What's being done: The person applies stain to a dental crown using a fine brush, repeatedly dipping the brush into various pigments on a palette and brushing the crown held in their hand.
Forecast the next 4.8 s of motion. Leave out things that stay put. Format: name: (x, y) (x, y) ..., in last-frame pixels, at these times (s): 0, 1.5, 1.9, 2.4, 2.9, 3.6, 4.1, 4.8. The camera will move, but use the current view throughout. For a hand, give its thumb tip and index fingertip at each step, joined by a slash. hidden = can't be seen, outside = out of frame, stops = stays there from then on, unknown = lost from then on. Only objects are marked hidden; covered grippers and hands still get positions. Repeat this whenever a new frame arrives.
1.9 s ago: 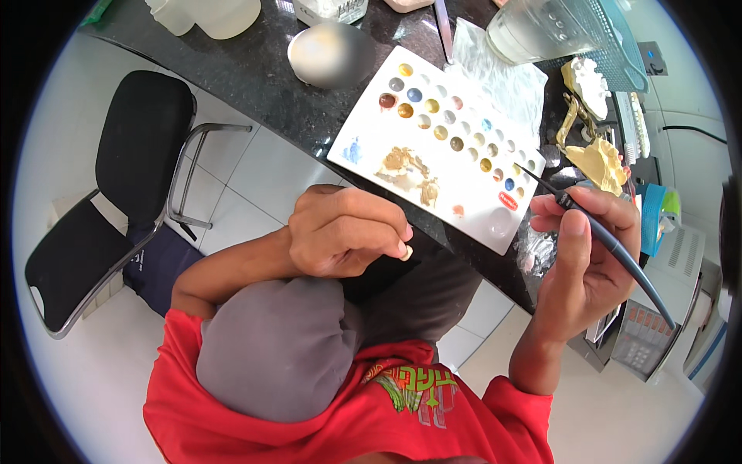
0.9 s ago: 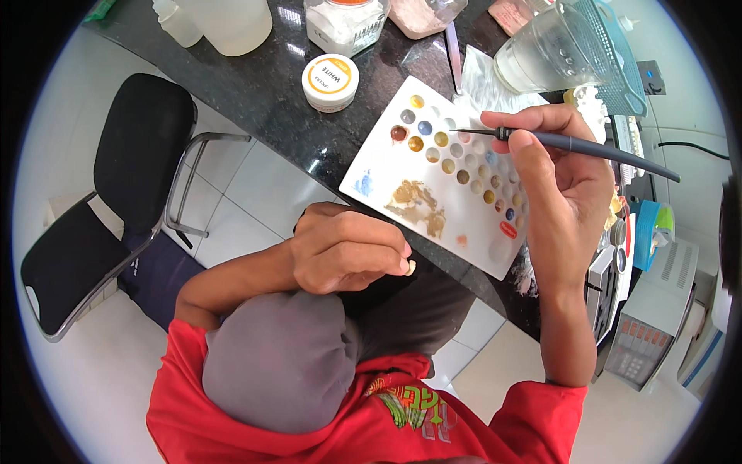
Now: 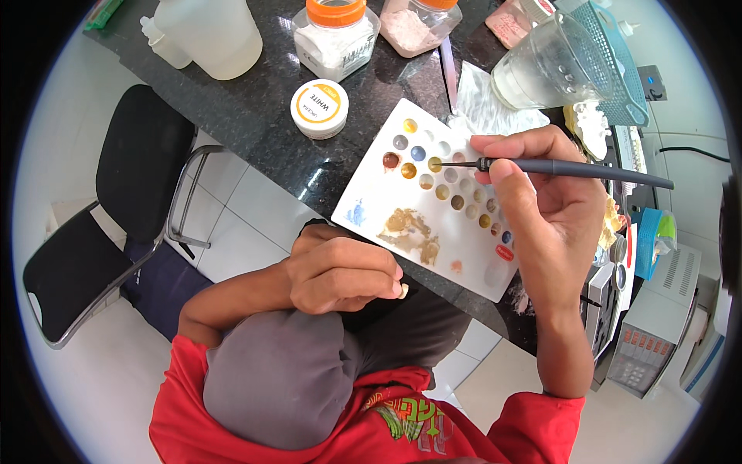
dark gray fine-tipped brush: (553, 167) (511, 356) (480, 356) (475, 355) stops
right hand: (500, 164)/(493, 154) (487, 353)/(507, 333) (445, 340)/(472, 331) (437, 337)/(464, 328) stops

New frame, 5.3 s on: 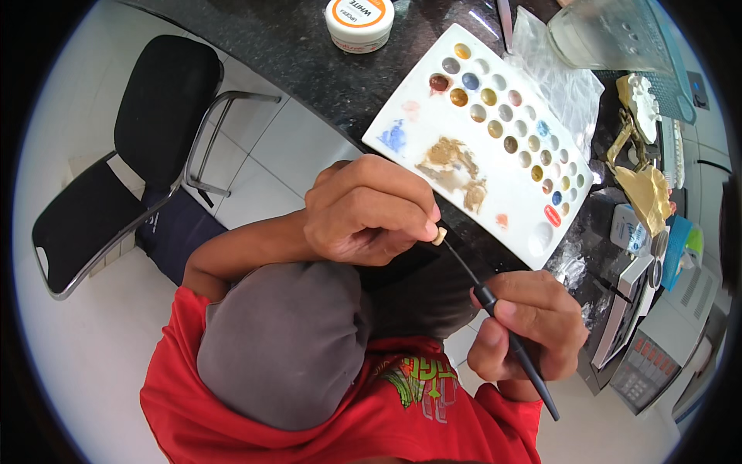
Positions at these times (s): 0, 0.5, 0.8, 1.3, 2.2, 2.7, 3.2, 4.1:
dark gray fine-tipped brush: (509, 333) (603, 354) (671, 384) (640, 374) (618, 405) (676, 287) (619, 111) (611, 112)
small ivory dental crown: (439, 235) (406, 230) (395, 237) (393, 241) (433, 245) (416, 242) (412, 241) (414, 235)
left hand: (441, 227)/(428, 218) (404, 220)/(386, 219) (401, 232)/(390, 224) (391, 232)/(383, 224) (430, 229)/(425, 232) (420, 226)/(405, 229) (419, 228)/(398, 226) (414, 219)/(396, 225)
right hand: (473, 307)/(504, 301) (588, 371)/(599, 339) (672, 384)/(680, 366) (644, 360)/(645, 357) (629, 393)/(629, 384) (669, 294)/(663, 237) (565, 93)/(563, 81) (551, 97)/(546, 89)

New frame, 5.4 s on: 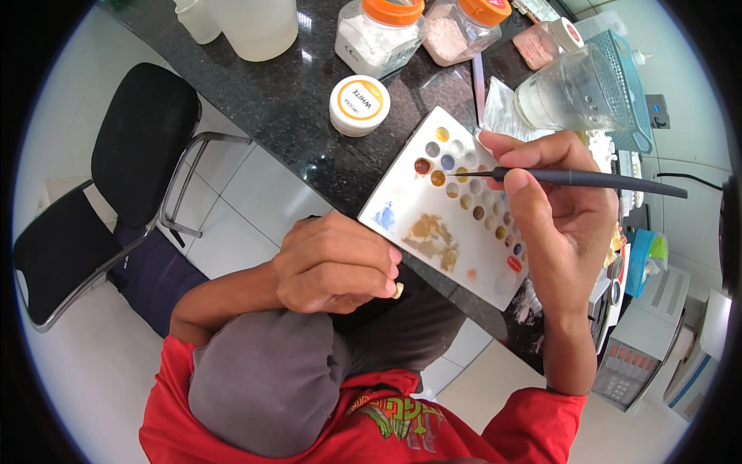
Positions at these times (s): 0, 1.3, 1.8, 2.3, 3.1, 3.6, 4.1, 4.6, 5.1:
dark gray fine-tipped brush: (562, 177) (563, 148) (559, 148) (557, 148) (486, 361) (475, 357) stops
right hand: (513, 173)/(509, 165) (506, 139)/(502, 127) (501, 143)/(498, 127) (499, 141)/(496, 126) (457, 349)/(487, 336) (438, 336)/(464, 329) stops

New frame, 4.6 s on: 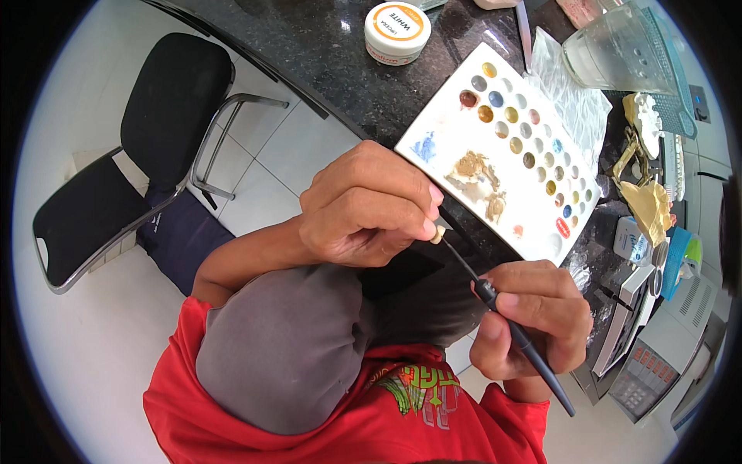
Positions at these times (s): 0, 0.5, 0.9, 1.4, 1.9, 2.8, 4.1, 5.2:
dark gray fine-tipped brush: (514, 328) (515, 327) (513, 329) (513, 328) (516, 326) (522, 322) (614, 375) (557, 356)
small ivory dental crown: (438, 234) (439, 234) (439, 234) (439, 234) (438, 234) (427, 232) (459, 279) (499, 296)

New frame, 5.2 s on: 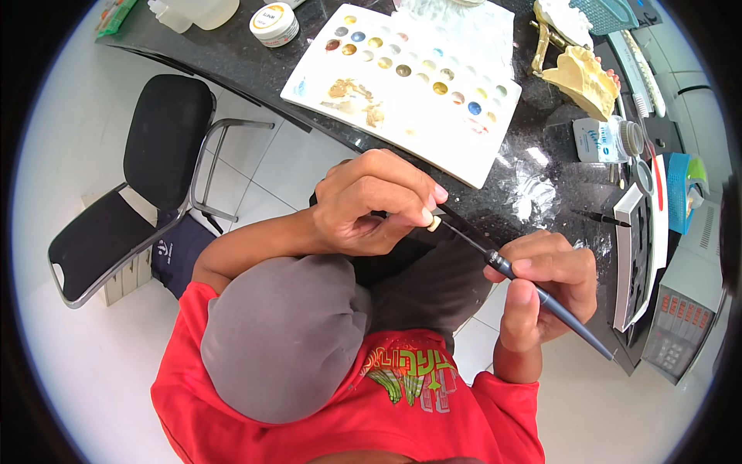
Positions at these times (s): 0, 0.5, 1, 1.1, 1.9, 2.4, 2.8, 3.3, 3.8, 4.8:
dark gray fine-tipped brush: (530, 287) (526, 285) (547, 274) (555, 278) (544, 230) (546, 229) (643, 326) hidden (653, 350) (665, 373)
small ivory dental crown: (434, 223) (432, 222) (432, 224) (429, 226) (290, 167) (290, 167) (324, 218) (316, 241) (333, 222) (355, 216)
left hand: (432, 213)/(420, 209) (432, 214)/(418, 209) (429, 213)/(416, 209) (424, 214)/(412, 209) (286, 165)/(301, 167) (292, 165)/(302, 170) (324, 205)/(326, 207) (331, 228)/(320, 222) (349, 218)/(333, 205) (363, 203)/(355, 199)
right hand: (505, 273)/(524, 259) (501, 269)/(516, 259) (532, 260)/(541, 247) (532, 260)/(547, 247) (548, 227)/(560, 209) (545, 228)/(558, 209) (618, 322)/(643, 291) unknown

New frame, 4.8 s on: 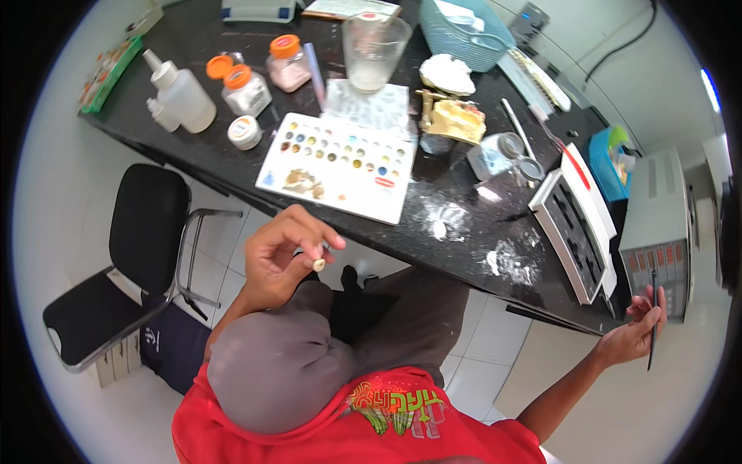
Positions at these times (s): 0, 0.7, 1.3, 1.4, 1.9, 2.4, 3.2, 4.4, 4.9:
dark gray fine-tipped brush: (655, 313) (407, 233) (432, 105) (456, 114) (457, 147) (478, 147) (435, 121) (414, 131) (426, 148)
small ivory dental crown: (319, 264) (282, 232) (284, 241) (287, 244) (301, 245) (296, 242) (315, 246) (322, 244) (320, 239)
left hand: (323, 254)/(317, 253) (276, 228)/(279, 225) (282, 232)/(274, 233) (288, 236)/(278, 235) (301, 238)/(293, 237) (295, 234)/(286, 232) (315, 237)/(303, 236) (324, 236)/(310, 234) (318, 234)/(308, 234)
right hand: (658, 307)/(660, 290) (386, 228)/(402, 200) (401, 105)/(405, 101) (420, 116)/(425, 112) (422, 151)/(427, 146) (434, 150)/(437, 143) (401, 128)/(405, 117) (381, 136)/(384, 127) (407, 151)/(418, 131)

